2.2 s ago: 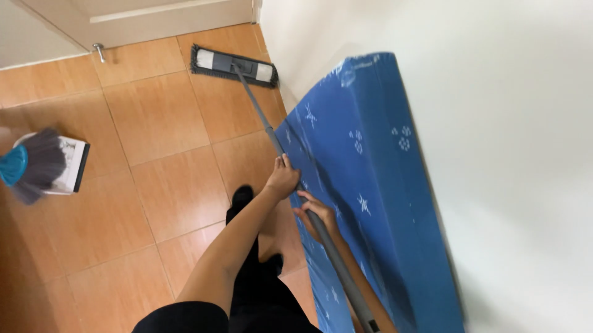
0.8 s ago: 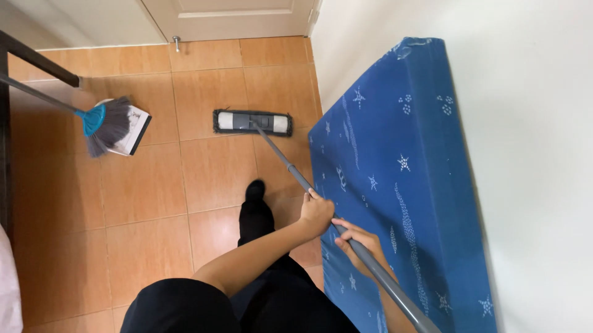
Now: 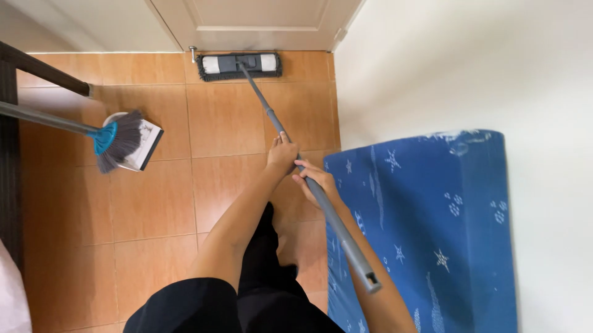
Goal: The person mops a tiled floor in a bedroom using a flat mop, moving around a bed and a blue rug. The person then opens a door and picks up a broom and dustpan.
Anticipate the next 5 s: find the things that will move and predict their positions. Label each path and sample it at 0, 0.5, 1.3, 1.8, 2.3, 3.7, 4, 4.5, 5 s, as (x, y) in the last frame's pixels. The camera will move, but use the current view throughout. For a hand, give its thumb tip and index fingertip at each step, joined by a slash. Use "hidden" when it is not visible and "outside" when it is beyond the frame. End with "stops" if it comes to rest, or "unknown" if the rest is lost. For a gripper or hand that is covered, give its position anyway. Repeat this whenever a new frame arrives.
gray flat mop: (274, 120) (264, 129) (258, 226) (209, 153) (204, 121) (176, 129) (165, 116) (185, 153) (212, 193)
left hand: (295, 155)/(292, 146) (290, 169)/(285, 159) (297, 252)/(292, 241) (250, 182)/(246, 172) (248, 152)/(244, 146) (234, 147)/(224, 142) (226, 141)/(214, 134) (239, 167)/(234, 163) (265, 198)/(259, 191)
right hand: (294, 176)/(300, 177) (287, 197)/(294, 197) (302, 310)/(307, 307) (241, 216)/(247, 213) (243, 176)/(249, 175) (206, 177)/(214, 172) (197, 162)/(207, 157) (232, 198)/(240, 193) (279, 227)/(283, 222)

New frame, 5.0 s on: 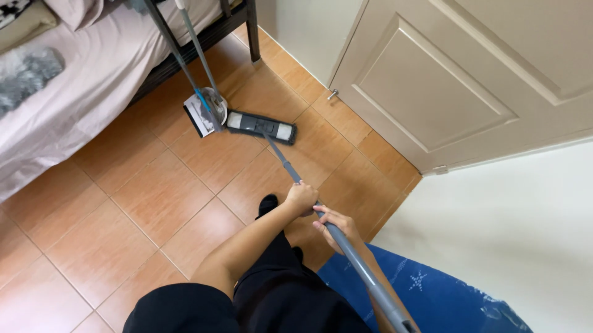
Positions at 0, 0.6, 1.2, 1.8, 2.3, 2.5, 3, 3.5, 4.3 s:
gray flat mop: (289, 167) (282, 118) (273, 69) (281, 99) (278, 93) (266, 82) (220, 59) (257, 64) (245, 36)
left hand: (306, 207)/(307, 200) (305, 156)/(298, 149) (296, 110)/(288, 106) (312, 132)/(303, 130) (304, 125)/(297, 122) (294, 113)/(288, 110) (248, 97)/(242, 95) (290, 103)/(285, 99) (269, 75)/(268, 69)
right hand: (314, 223)/(320, 223) (299, 158)/(304, 159) (290, 97)/(295, 99) (319, 131)/(324, 129) (314, 118)/(319, 116) (304, 106)/(308, 104) (246, 92)/(250, 90) (293, 102)/(297, 99) (271, 65)/(275, 63)

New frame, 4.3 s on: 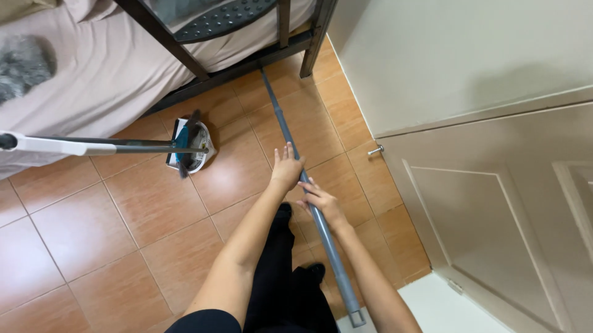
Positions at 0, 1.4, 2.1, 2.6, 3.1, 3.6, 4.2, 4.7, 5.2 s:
gray flat mop: (284, 128) (412, 306) (429, 219) (425, 202) (452, 213) (433, 112) outside outside (424, 125)
left hand: (299, 174)/(300, 164) (433, 301)/(428, 287) (437, 232)/(439, 223) (441, 235)/(433, 220) (451, 234)/(448, 218) (428, 146)/(428, 127) (355, 32)/(356, 12) (366, 22)/outside (436, 164)/(427, 141)
right hand: (299, 201)/(305, 200) outside outside (499, 315)/(493, 305) (518, 308)/(509, 294) (482, 173)/(474, 164) (385, 35)/(380, 28) (396, 19)/(392, 11) (477, 193)/(471, 184)

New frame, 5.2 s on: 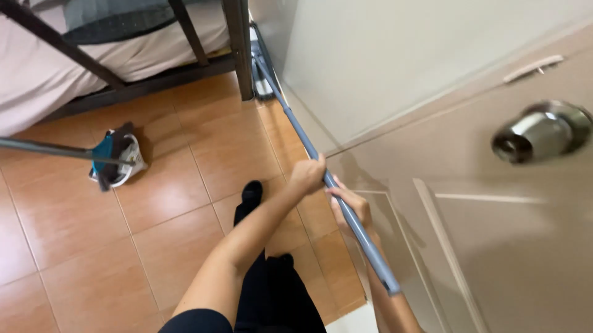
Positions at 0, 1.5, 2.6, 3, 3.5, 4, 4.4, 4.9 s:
gray flat mop: (303, 137) outside outside outside outside outside outside outside
left hand: (327, 178)/(319, 155) outside outside outside outside outside outside outside
right hand: (336, 199)/(331, 191) outside outside outside outside outside outside outside

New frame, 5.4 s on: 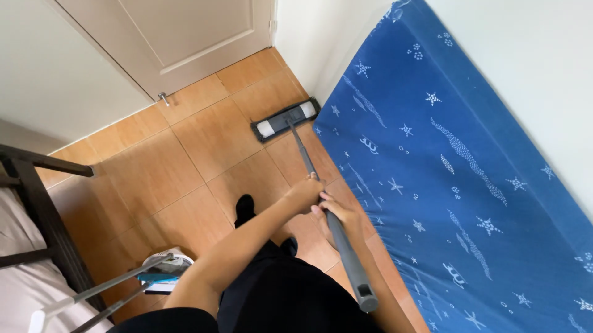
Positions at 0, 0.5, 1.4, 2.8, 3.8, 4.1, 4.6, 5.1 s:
gray flat mop: (307, 160) (329, 134) (310, 81) (286, 81) (356, 165) (335, 163) (269, 109) (262, 127)
left hand: (315, 203)/(319, 191) (360, 167)/(353, 158) (340, 107)/(332, 102) (303, 119)/(299, 112) (390, 192)/(383, 189) (364, 189)/(352, 181) (298, 133)/(295, 125) (296, 153)/(290, 154)
right hand: (314, 208)/(319, 206) (368, 163)/(366, 168) (343, 105)/(342, 107) (311, 116)/(312, 116) (414, 202)/(414, 201) (381, 205)/(383, 204) (300, 137)/(302, 138) (299, 162)/(302, 161)

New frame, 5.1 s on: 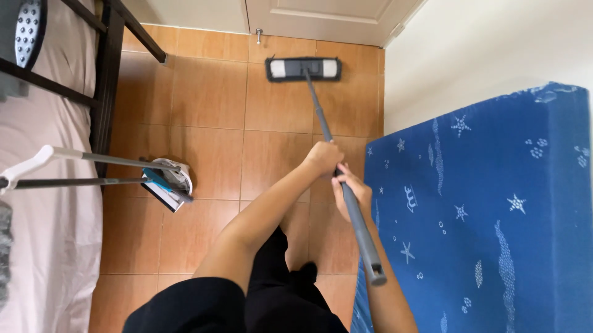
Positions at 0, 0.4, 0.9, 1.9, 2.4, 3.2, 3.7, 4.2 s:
gray flat mop: (323, 122) (322, 233) (308, 198) (287, 134) (285, 254) (195, 136) (197, 193) outside
left hand: (336, 165)/(331, 162) (348, 274)/(341, 271) (326, 232)/(321, 220) (306, 176)/(306, 172) (330, 299)/(333, 286) (222, 174)/(222, 163) (228, 236)/(226, 217) outside
right hand: (335, 179)/(338, 180) (356, 317)/(359, 313) (328, 267)/(329, 266) (308, 189)/(310, 190) outside (202, 193)/(203, 193) (206, 265)/(208, 265) outside

